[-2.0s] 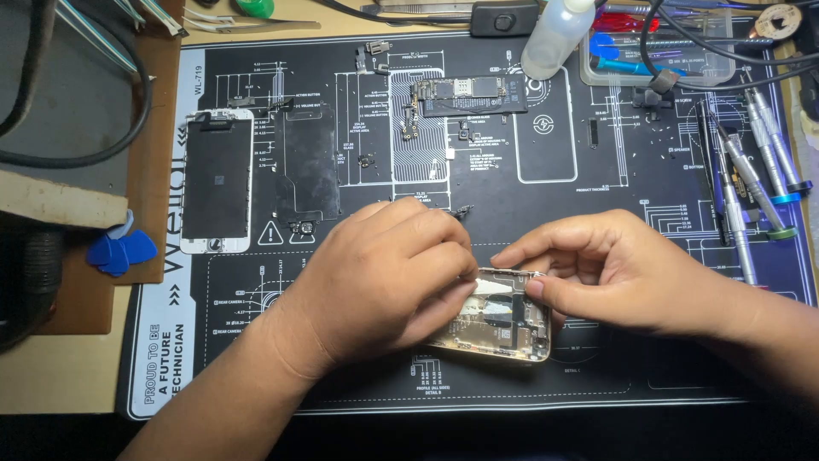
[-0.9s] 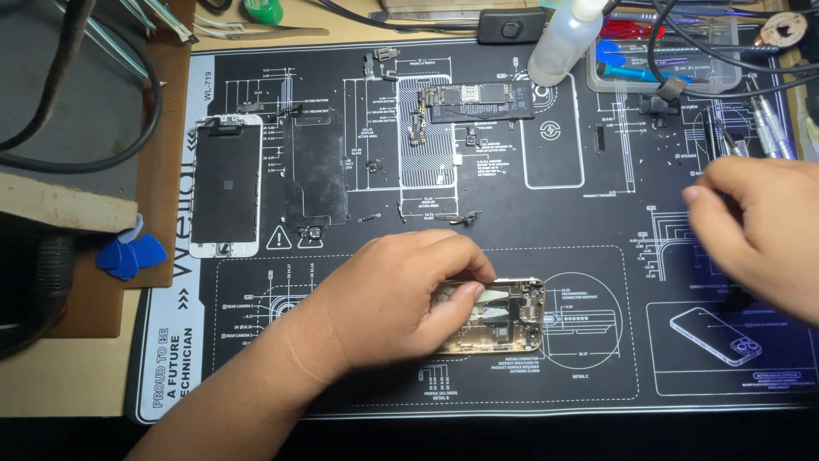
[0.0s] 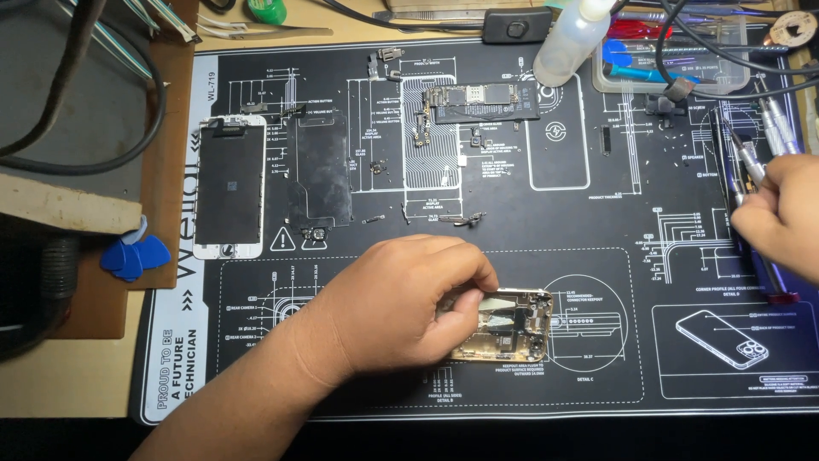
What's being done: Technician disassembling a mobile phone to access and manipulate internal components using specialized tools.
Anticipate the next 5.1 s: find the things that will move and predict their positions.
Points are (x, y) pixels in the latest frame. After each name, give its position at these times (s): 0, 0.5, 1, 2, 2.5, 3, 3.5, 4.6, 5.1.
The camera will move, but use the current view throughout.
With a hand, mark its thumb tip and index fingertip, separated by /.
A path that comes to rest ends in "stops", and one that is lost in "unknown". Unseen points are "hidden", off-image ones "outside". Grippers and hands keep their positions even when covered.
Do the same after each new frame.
gold phone rear housing: (479, 325) (479, 325) (483, 326) (488, 326) (495, 331) (496, 333) (496, 336) (496, 340) (495, 347)
silver screwdriver with red cap: (763, 259) (756, 249) (749, 239) (580, 205) (579, 210) (566, 214) (557, 217) (550, 223) (548, 226)
left hand: (466, 299)/(478, 295) (469, 299)/(481, 294) (472, 295)/(483, 293) (476, 299)/(492, 295) (490, 304)/(498, 300) (489, 302)/(501, 301) (493, 304)/(509, 305) (499, 309)/(493, 310) (526, 294)/(497, 308)

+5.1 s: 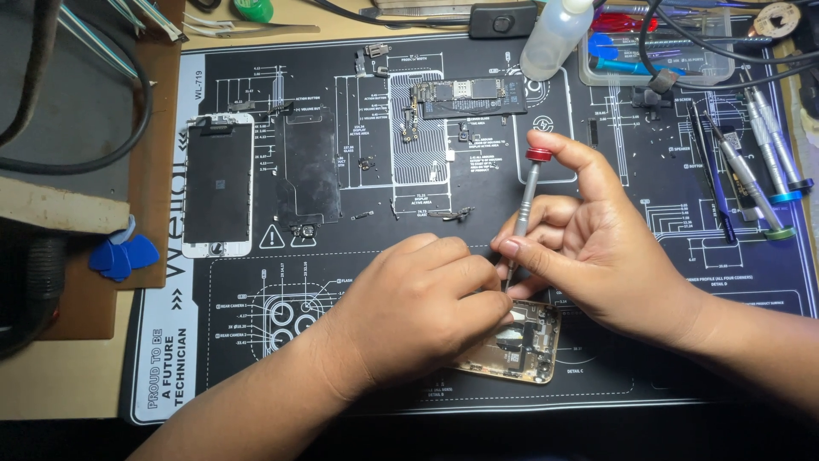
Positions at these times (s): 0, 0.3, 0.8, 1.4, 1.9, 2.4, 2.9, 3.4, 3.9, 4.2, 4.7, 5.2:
gold phone rear housing: (484, 342) (500, 345) (484, 348) (468, 340) (468, 340) (468, 340) (468, 340) (482, 346) (497, 327) stops
silver screwdriver with red cap: (523, 218) (523, 219) (522, 220) (538, 215) (552, 205) (576, 186) (578, 186) (556, 202) (553, 205) (559, 199) (559, 198) (553, 200)
small metal phone button piece: hidden hidden hidden (433, 217) hidden hidden hidden (478, 192) stops
left hand: (512, 289)/(483, 303) (515, 293)/(483, 318) (519, 298)/(478, 311) (436, 224)/(424, 220) (423, 251)/(455, 225) (479, 182)/(476, 191) (482, 181)/(494, 176) (471, 297)/(464, 313) (506, 296)/(495, 292) (510, 293)/(496, 294) stops
right hand: (507, 253)/(527, 137) (508, 252)/(528, 137) (507, 255)/(528, 139) (523, 247)/(550, 128) (531, 238)/(578, 118) (552, 212)/(620, 93) (555, 210)/(619, 93) (535, 228)/(574, 120) (533, 231)/(565, 127) (537, 224)/(574, 121) (539, 222)/(576, 119) (532, 232)/(564, 108)

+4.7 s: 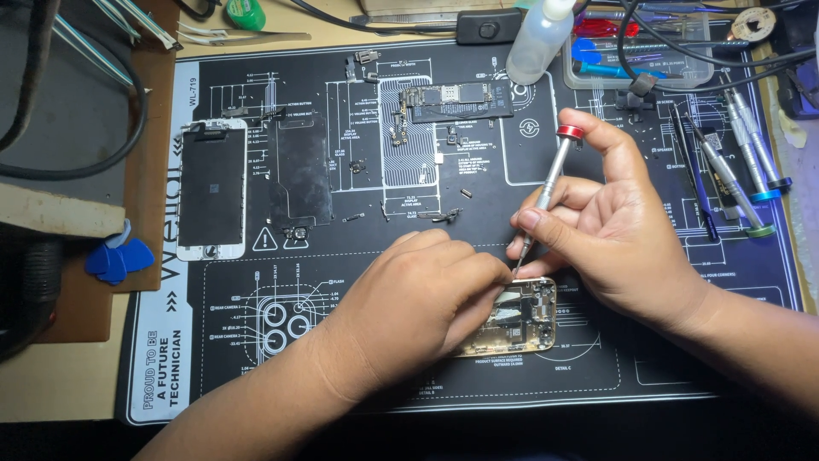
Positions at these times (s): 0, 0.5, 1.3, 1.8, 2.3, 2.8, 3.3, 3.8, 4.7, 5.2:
gold phone rear housing: (486, 320) (485, 324) (500, 331) (494, 337) (473, 325) (473, 325) (473, 325) (516, 328) (508, 285) (516, 287)
silver screwdriver with red cap: (544, 199) (537, 201) (529, 209) (527, 216) (537, 208) (587, 173) (591, 170) (614, 159) (622, 221) (574, 277)
left hand: (495, 290)/(484, 294) (496, 296)/(489, 292) (523, 283)/(503, 296) (522, 298)/(507, 291) (469, 230)/(448, 229) (475, 202)/(466, 222) (495, 274)/(470, 261) (501, 368)/(501, 306) (490, 269)/(477, 193) (521, 350)/(455, 210)
right hand: (524, 222)/(560, 121) (518, 232)/(547, 111) (511, 239)/(529, 129) (511, 248)/(526, 137) (516, 239)/(549, 124) (557, 196)/(638, 82) (563, 189)/(647, 75) (595, 179)/(581, 133) (534, 346)/(565, 224) (526, 337)/(575, 276)

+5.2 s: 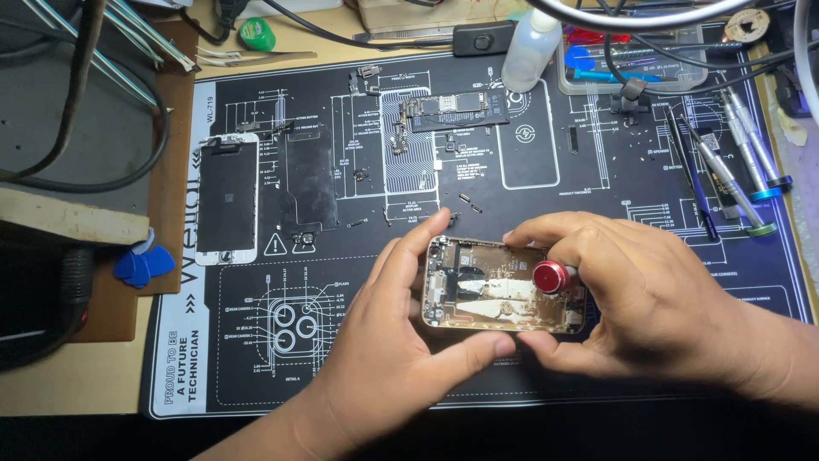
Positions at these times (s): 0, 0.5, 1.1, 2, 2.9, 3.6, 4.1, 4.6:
gold phone rear housing: (504, 286) (530, 296) (556, 280) (557, 259) (562, 240) stops
silver screwdriver with red cap: (561, 275) (541, 269) (565, 251) (593, 203) (577, 260) (558, 270) (558, 269) (549, 273)
left hand: (508, 345)/(447, 214) (476, 356)/(469, 248) (495, 328)/(473, 261) (506, 307)/(468, 249) (517, 299)/(500, 224) (517, 302)/(495, 222) (514, 302)/(496, 224) (517, 302)/(494, 232)
right hand: (517, 334)/(560, 274) (552, 330)/(541, 272) (558, 326)/(562, 259) (611, 212)/(579, 189) (588, 286)/(549, 222) (579, 303)/(537, 235) (577, 300)/(536, 231) (560, 300)/(536, 237)

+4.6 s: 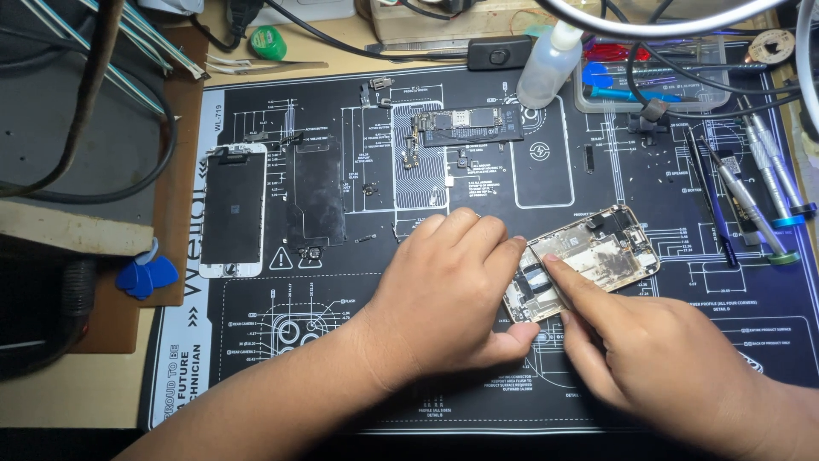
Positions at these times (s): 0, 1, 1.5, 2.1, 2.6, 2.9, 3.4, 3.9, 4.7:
silver screwdriver with red cap: (563, 296) (548, 276) (552, 275) (554, 278) (563, 281) stops
left hand: (531, 327)/(509, 254) (539, 334)/(500, 280) (542, 334)/(497, 280) (541, 333)/(497, 282) (542, 333)/(497, 282) (541, 333)/(498, 280) stops
right hand: (574, 324)/(551, 258) (583, 309)/(559, 266) (574, 304)/(567, 268) (577, 295)/(571, 283) (573, 288)/(577, 270) (574, 291)/(578, 278) (577, 290)/(574, 268) (582, 293)/(576, 274) (587, 294)/(575, 278)

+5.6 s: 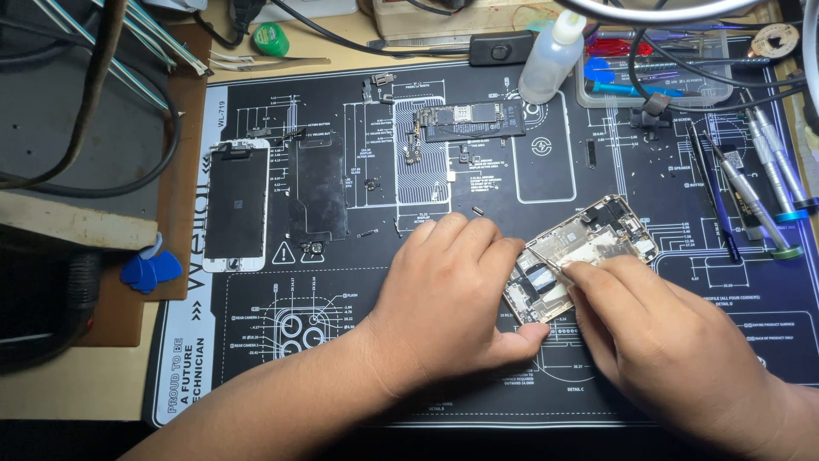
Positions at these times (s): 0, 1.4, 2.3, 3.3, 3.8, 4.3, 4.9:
gold phone rear housing: (581, 260) (575, 267) (571, 299) (586, 300) (574, 301) (578, 282) (579, 277)
silver screwdriver with red cap: (564, 275) (581, 258) hidden (691, 183) (683, 200) (586, 293) (558, 295)
left hand: (542, 324)/(500, 269) (537, 328)/(504, 267) (520, 350)/(475, 300) (526, 357)/(508, 258) (513, 349)/(469, 297) (554, 363)/(479, 292) (538, 345)/(483, 292)
right hand: (581, 289)/(569, 268) (599, 280)/(584, 237) (569, 261)/(547, 204) (692, 186)/(676, 208) (693, 197)/(650, 211) (590, 314)/(567, 277) (601, 356)/(567, 276)

